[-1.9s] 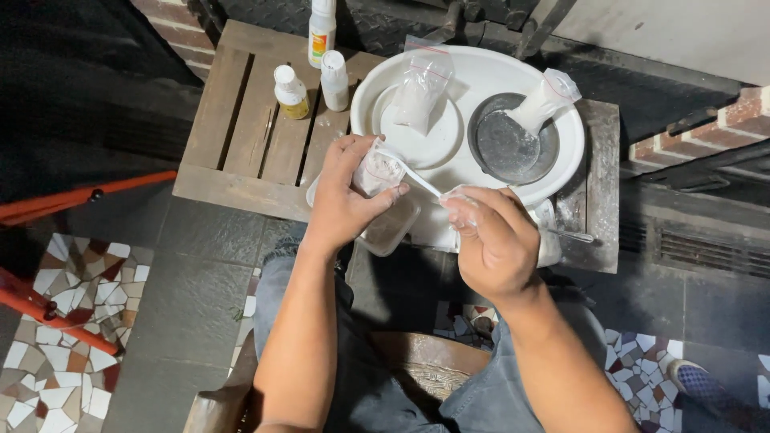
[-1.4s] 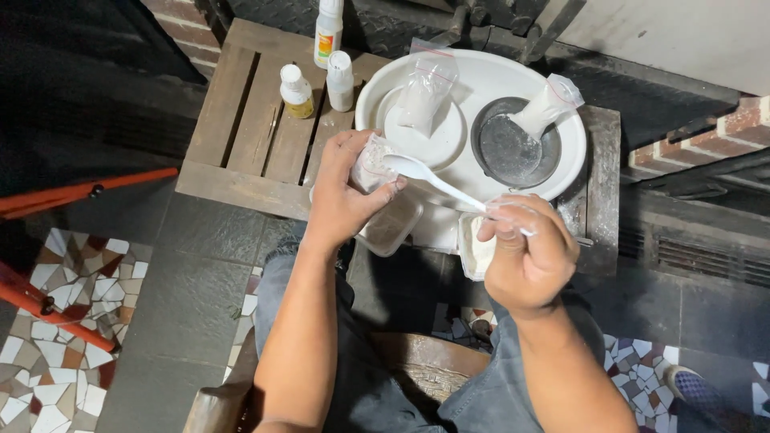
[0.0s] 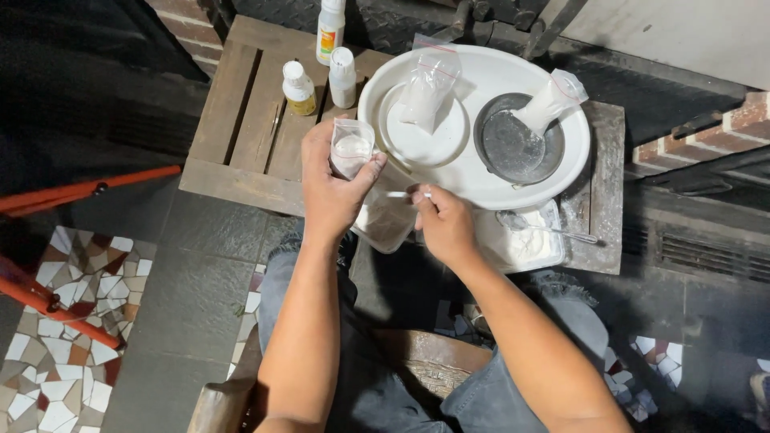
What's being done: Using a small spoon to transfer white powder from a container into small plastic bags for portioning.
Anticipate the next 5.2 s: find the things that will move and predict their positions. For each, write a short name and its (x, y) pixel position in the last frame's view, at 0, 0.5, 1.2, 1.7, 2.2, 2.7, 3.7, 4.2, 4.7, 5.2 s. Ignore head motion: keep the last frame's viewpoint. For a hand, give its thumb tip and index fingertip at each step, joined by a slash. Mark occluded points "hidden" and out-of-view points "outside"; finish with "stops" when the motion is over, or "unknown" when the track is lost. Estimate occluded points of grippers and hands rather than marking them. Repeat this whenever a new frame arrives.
white plastic spoon: (396, 195) (405, 190) (405, 198) (455, 181) (436, 177) (413, 203) (412, 200) (444, 190) (469, 168) (443, 180)
small zip bag of white powder: (351, 148) (352, 150) (353, 147) (356, 148) (388, 169) (352, 148) (366, 153) (364, 151) (389, 163) (387, 166)
left hand: (384, 159)/(344, 120) (383, 159)/(341, 127) (385, 158)/(345, 124) (386, 159)/(349, 125) (418, 182)/(388, 140) (383, 157)/(345, 122) (398, 164)/(361, 126) (394, 163)/(359, 126) (414, 184)/(387, 140) (412, 185)/(384, 140)
right hand: (419, 194)/(413, 192) (429, 190)/(424, 185) (431, 196)/(426, 193) (513, 177)/(497, 174) (467, 194)/(453, 199) (444, 201)/(438, 203) (439, 196)/(432, 195) (490, 180)/(474, 178) (515, 174)/(498, 172) (482, 198)/(468, 200)

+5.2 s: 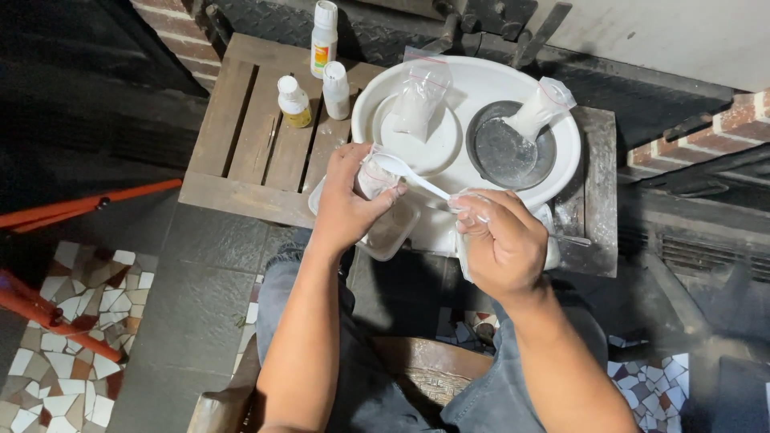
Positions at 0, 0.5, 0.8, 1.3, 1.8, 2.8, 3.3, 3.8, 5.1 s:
white plastic spoon: (428, 186) (470, 181) (391, 209) (388, 214) (386, 210) (398, 224) (398, 231) (410, 212) (416, 206)
small zip bag of white powder: (378, 174) (368, 166) (343, 155) stops
left hand: (402, 192)/(374, 149) (396, 181)/(363, 143) (373, 161)/(330, 131) (375, 165)/(336, 132) stops
right hand: (466, 203)/(453, 205) (521, 188)/(500, 190) (412, 204)/(405, 202) (393, 209)/(396, 225) (389, 206)/(397, 229) (411, 222)/(406, 220) (412, 227)/(406, 226) (427, 214)/(423, 214) (437, 202)/(432, 201)

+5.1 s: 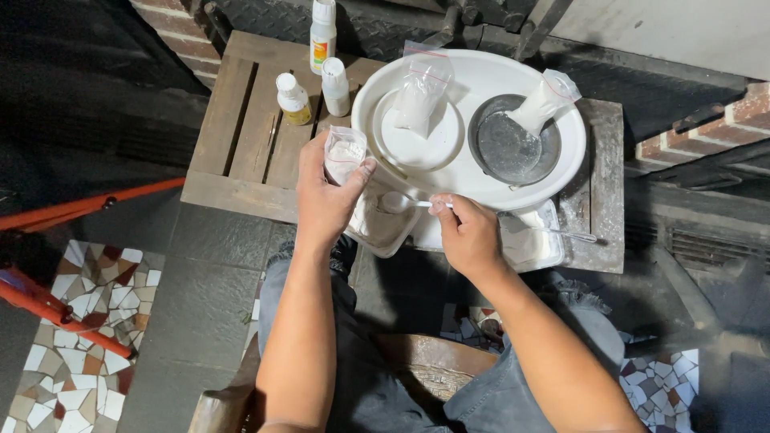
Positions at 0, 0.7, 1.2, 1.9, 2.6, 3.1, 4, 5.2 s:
white plastic spoon: (416, 203) (415, 204) (419, 203) (449, 196) (410, 190) (398, 205) (395, 204) (445, 171)
small zip bag of white powder: (344, 155) (345, 155) (345, 154) (349, 156) (374, 172) (344, 155) (344, 156) (366, 167)
left hand: (374, 163)/(337, 131) (374, 163)/(338, 133) (374, 162)/(338, 132) (380, 166)/(341, 132) (401, 192)/(375, 146) (372, 165)/(336, 131) (374, 166)/(338, 132) (396, 185)/(368, 145)
right hand: (438, 199)/(432, 198) (435, 198)/(431, 201) (447, 197)/(436, 196) (502, 189)/(486, 186) (435, 216)/(428, 218) (417, 205)/(412, 204) (413, 202)/(411, 199) (490, 177)/(476, 176)

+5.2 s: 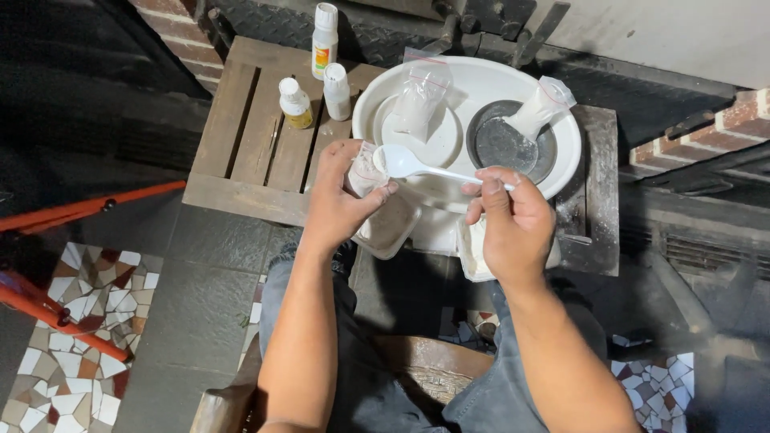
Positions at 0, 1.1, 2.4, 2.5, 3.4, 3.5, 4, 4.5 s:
white plastic spoon: (445, 173) (379, 217) (376, 206) (374, 201) hidden hidden hidden (370, 210)
small zip bag of white powder: (367, 170) (335, 155) (324, 154) (323, 154) (326, 154) (322, 153) stops
left hand: (396, 187)/(369, 147) (364, 161)/(326, 132) (355, 158)/(315, 131) (353, 157)/(314, 131) (357, 160)/(318, 133) (352, 158)/(312, 132) stops
right hand: (489, 179)/(475, 178) (384, 215)/(383, 211) (380, 211)/(378, 215) (381, 204)/(380, 208) (369, 227)/(377, 243) (366, 229)/(375, 244) (373, 227)/(382, 241) (379, 222)/(383, 234)

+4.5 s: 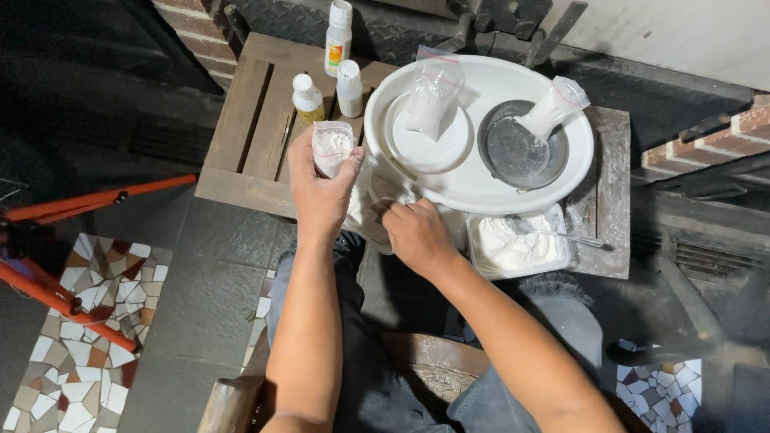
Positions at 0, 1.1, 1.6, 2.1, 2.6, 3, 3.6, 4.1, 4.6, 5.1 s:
white plastic spoon: (381, 207) (390, 207) (396, 204) (399, 202) (401, 202) (406, 200) (410, 197) (406, 200) (424, 192) (474, 171)
small zip bag of white powder: (332, 148) (336, 147) (338, 148) (337, 148) (338, 149) (337, 149) (338, 149) (338, 150) (339, 149) (372, 160)
left hand: (362, 150)/(323, 125) (366, 151)/(327, 125) (368, 153)/(328, 127) (368, 153)/(329, 127) (368, 153)/(329, 126) (368, 153)/(330, 127) (368, 154)/(329, 128) (370, 154)/(331, 128) (369, 153)/(329, 128) (397, 168)/(366, 136)
right hand: (389, 219)/(393, 231) (390, 223)/(395, 229) (398, 216)/(402, 224) (406, 208)/(415, 225) (413, 203)/(413, 207) (417, 200)/(415, 202) (423, 194)/(422, 197) (416, 198)/(417, 202) (447, 187)/(443, 193) (532, 168)/(512, 169)

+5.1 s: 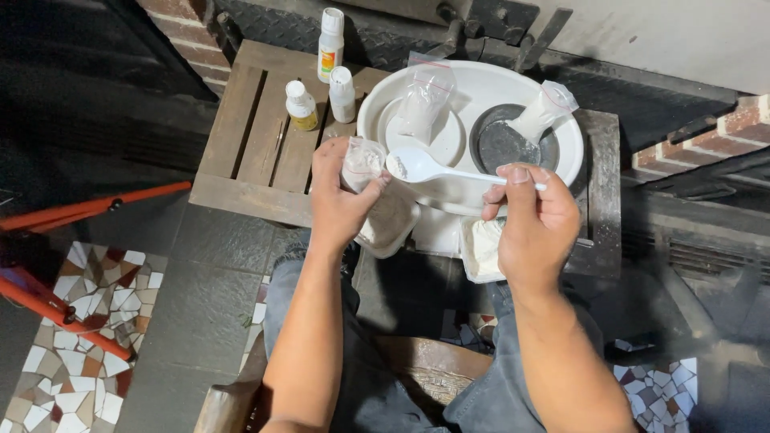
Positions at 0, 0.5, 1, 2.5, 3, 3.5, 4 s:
white plastic spoon: (463, 174) (424, 183) (424, 191) (398, 203) (395, 206) (394, 211) (403, 204)
small zip bag of white powder: (363, 165) (379, 174) (335, 157) (345, 160) stops
left hand: (388, 172)/(357, 141) (407, 189)/(378, 151) (366, 163)/(329, 133) (375, 169)/(342, 138) stops
right hand: (519, 170)/(500, 172) (456, 197)/(446, 203) (457, 190)/(446, 196) (417, 204)/(413, 202) (413, 204)/(412, 201) (411, 208)/(408, 210) (426, 199)/(418, 201)

